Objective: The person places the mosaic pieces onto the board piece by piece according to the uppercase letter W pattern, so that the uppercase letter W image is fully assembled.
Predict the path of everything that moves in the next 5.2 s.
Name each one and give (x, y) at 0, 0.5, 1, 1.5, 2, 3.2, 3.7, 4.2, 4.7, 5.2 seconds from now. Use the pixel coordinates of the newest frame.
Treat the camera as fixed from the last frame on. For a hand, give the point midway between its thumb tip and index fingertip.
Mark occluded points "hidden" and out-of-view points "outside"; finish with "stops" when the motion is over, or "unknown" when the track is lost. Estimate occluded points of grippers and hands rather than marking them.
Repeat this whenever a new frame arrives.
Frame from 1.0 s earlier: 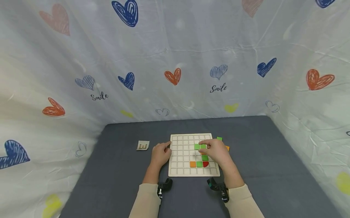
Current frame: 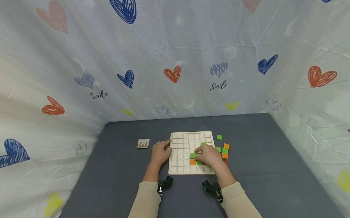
orange square tile: (226, 147) (226, 147) (226, 147) (226, 147) (226, 147) (226, 146) (227, 140) (212, 136) (197, 140) (192, 147)
right hand: (193, 157) (191, 156) (189, 156) (191, 155) (201, 143) (229, 147) (229, 140) (213, 137) (198, 140) (193, 147)

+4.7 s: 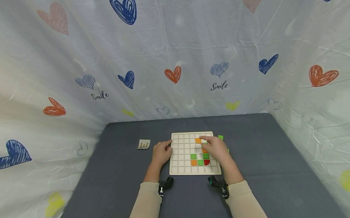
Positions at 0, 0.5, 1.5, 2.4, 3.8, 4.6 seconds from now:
orange square tile: (198, 140) (193, 148) stops
green square tile: (219, 150) (219, 150) (219, 150) hidden (220, 146) (209, 141)
right hand: (199, 141) (194, 148) (194, 150) (209, 139) (221, 147) (211, 142)

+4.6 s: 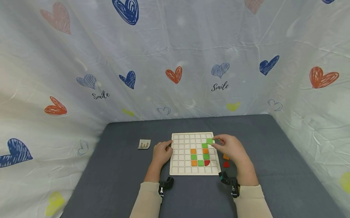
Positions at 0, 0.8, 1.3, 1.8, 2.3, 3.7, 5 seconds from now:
green square tile: (209, 141) (187, 161) stops
red quarter-circle tile: (226, 165) (226, 165) (226, 165) (226, 165) hidden (221, 159) (209, 145)
right hand: (211, 143) (188, 162) (187, 164) (188, 161) (202, 150) (220, 159) (210, 147)

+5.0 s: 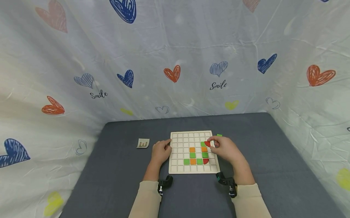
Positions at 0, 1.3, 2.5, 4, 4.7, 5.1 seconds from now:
red quarter-circle tile: (208, 144) (180, 161) stops
right hand: (208, 145) (180, 164) (180, 159) (223, 138) (227, 146) (228, 147)

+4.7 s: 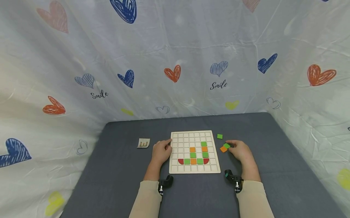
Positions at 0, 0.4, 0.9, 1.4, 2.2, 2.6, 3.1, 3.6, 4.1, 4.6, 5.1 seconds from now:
green square tile: (226, 146) (226, 146) (229, 138) (214, 134) (185, 145) (181, 154) stops
right hand: (228, 146) (228, 147) (231, 139) (216, 137) (185, 148) (180, 155) (180, 155) (181, 152) (200, 138) (218, 138) (223, 151)

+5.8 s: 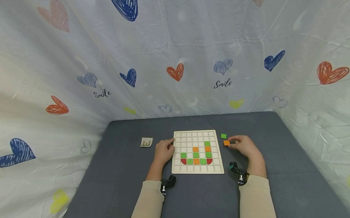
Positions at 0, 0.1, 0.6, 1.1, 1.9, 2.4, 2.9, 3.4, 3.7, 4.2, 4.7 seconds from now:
orange square tile: (226, 143) (226, 141) (216, 135) (194, 140) (184, 149) stops
right hand: (228, 143) (227, 141) (216, 135) (194, 140) (183, 150) (182, 150) (186, 144) (202, 138) (214, 136) (225, 137) (226, 136)

